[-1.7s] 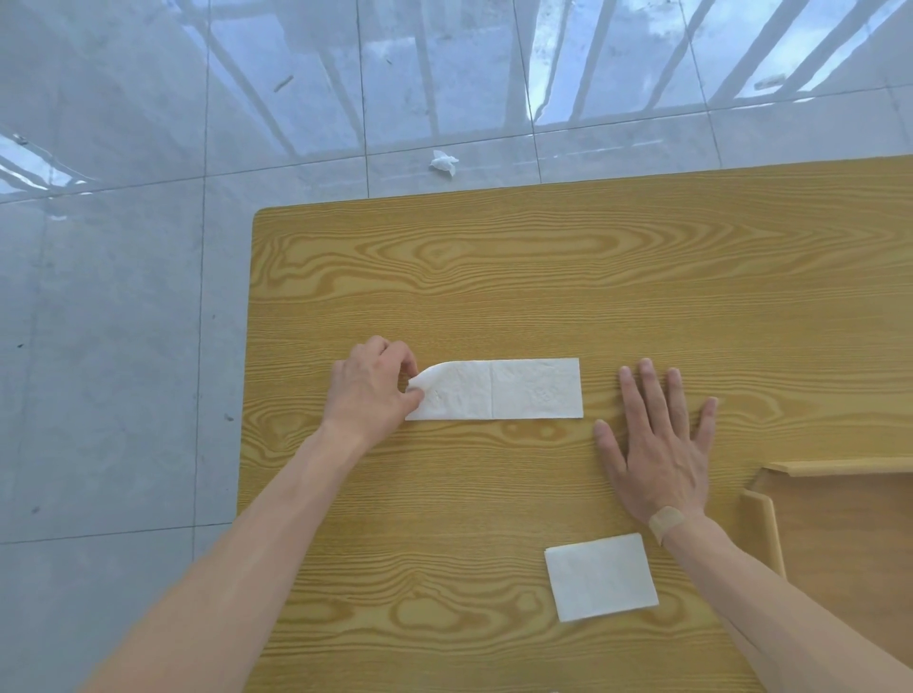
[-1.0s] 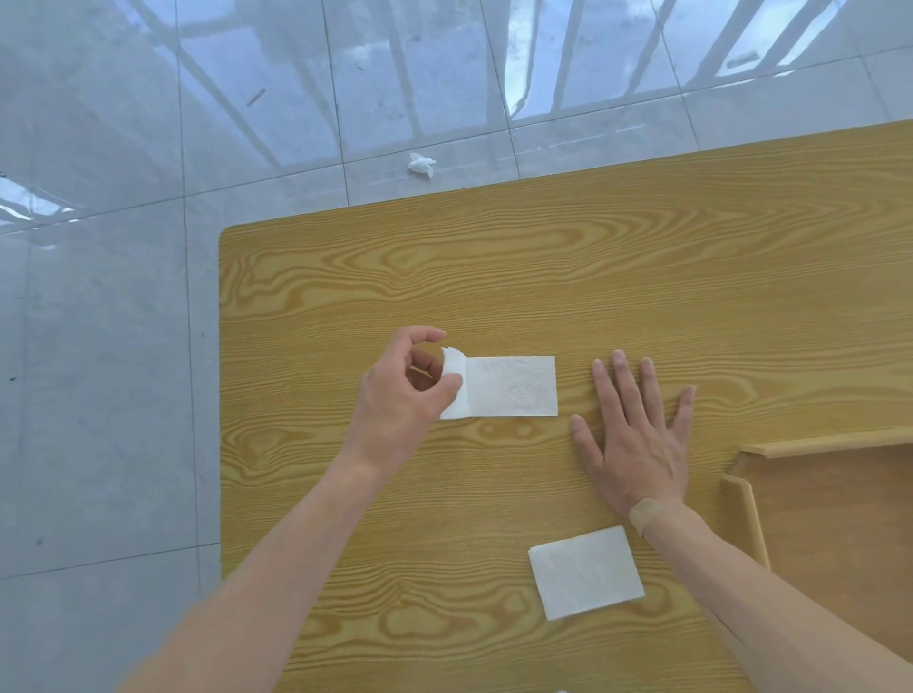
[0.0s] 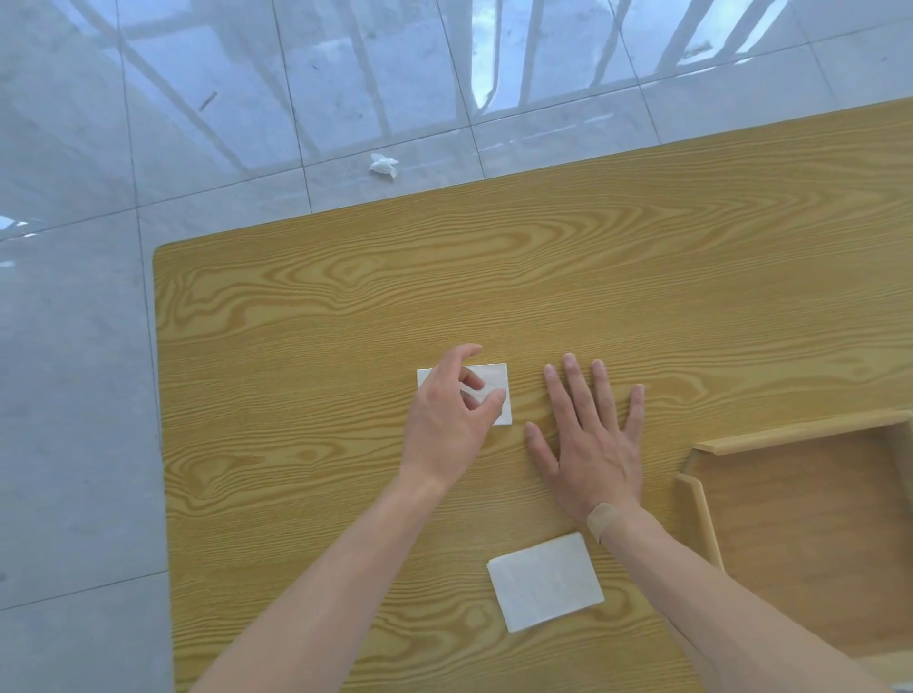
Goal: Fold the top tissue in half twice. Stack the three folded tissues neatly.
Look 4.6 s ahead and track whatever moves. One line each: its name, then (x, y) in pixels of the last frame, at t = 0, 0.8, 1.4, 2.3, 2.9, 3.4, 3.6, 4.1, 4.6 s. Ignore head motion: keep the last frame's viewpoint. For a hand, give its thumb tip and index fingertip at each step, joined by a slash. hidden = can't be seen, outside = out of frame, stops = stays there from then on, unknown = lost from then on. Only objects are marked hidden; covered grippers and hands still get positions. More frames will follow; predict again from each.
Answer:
white tissue: (472, 391) (472, 391) (472, 391) (457, 394) (457, 394) (469, 449) (492, 487) (536, 558) (540, 565)
left hand: (502, 388)/(481, 346) (466, 431)/(443, 373) (429, 396)/(420, 359) (412, 404)/(418, 392) (408, 411)/(406, 410) (413, 478)/(405, 474) (441, 531)/(434, 532) (499, 610)/(501, 613) (506, 615)/(502, 620)
right hand: (531, 424)/(555, 369) (458, 436)/(464, 375) (485, 401)/(501, 351) (472, 405)/(474, 394) (473, 409)/(477, 405) (487, 471)/(498, 464) (519, 515)/(540, 515) (591, 590)/(598, 587) (586, 596)/(598, 597)

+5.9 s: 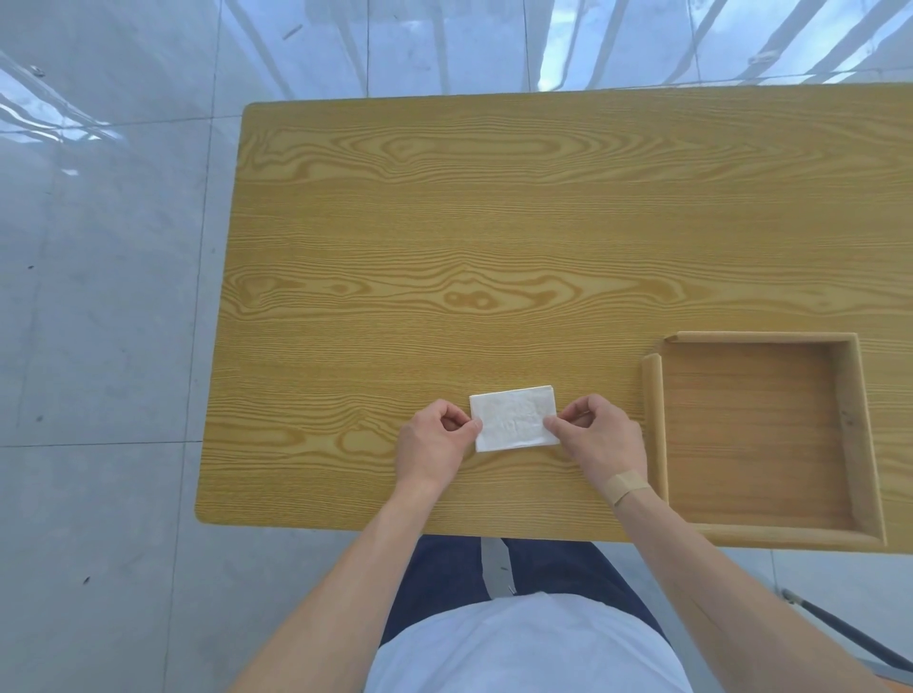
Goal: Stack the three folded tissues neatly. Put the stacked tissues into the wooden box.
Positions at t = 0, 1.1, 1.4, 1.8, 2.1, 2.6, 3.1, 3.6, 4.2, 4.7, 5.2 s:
white tissue: (514, 419) (515, 421) (516, 423) (508, 404) (503, 411) (505, 409) (529, 428) (617, 461) (817, 526) (824, 499) (774, 453)
left hand: (478, 418)/(469, 426) (483, 418)/(482, 402) (483, 423)/(491, 398) (473, 421)/(477, 405) (469, 430)/(475, 411) (472, 412)/(478, 407) (487, 419)/(491, 413) (577, 446)/(575, 440) (770, 516)/(761, 505) (782, 492)/(772, 489) (736, 447)/(728, 446)
right hand: (549, 415)/(561, 419) (537, 417)/(542, 387) (535, 419)/(534, 394) (532, 415)/(538, 404) (529, 424)/(529, 407) (528, 412)/(527, 399) (558, 427)/(568, 415) (665, 469)/(673, 455) (891, 557)/(896, 533) (882, 510)/(891, 507) (820, 457)/(822, 450)

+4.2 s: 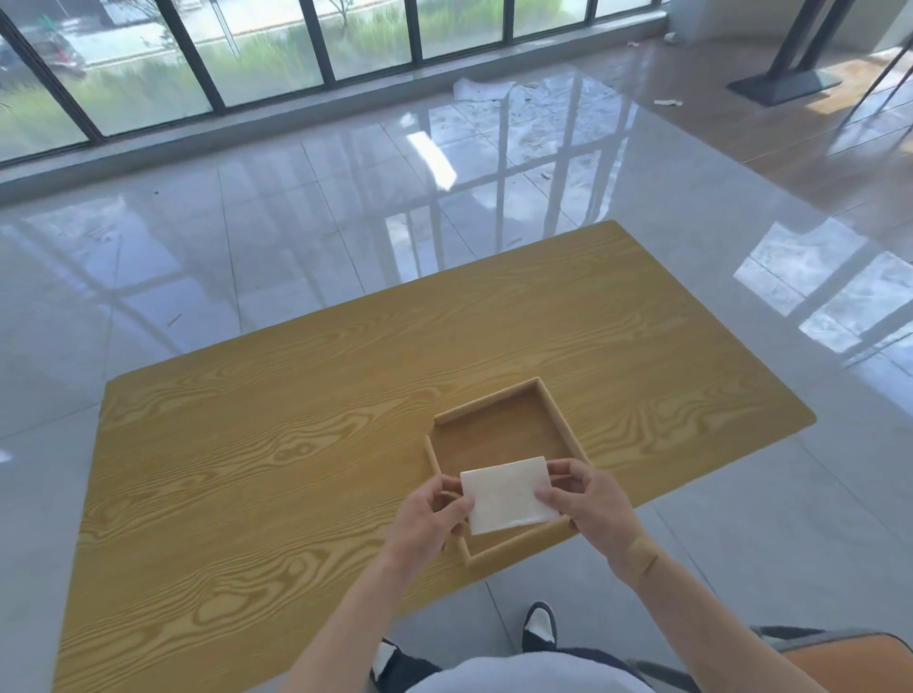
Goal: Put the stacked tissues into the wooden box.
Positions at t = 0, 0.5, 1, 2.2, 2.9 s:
white tissue: (508, 494) (528, 479) (514, 468) stops
left hand: (474, 499)/(473, 496) (498, 486)/(493, 487) (484, 473)/(481, 476) (490, 470)/(475, 462) (495, 497)/(471, 456)
right hand: (538, 490)/(538, 475) (550, 469)/(556, 465) (536, 458)/(536, 453) (537, 462)/(531, 433) (552, 492)/(536, 445)

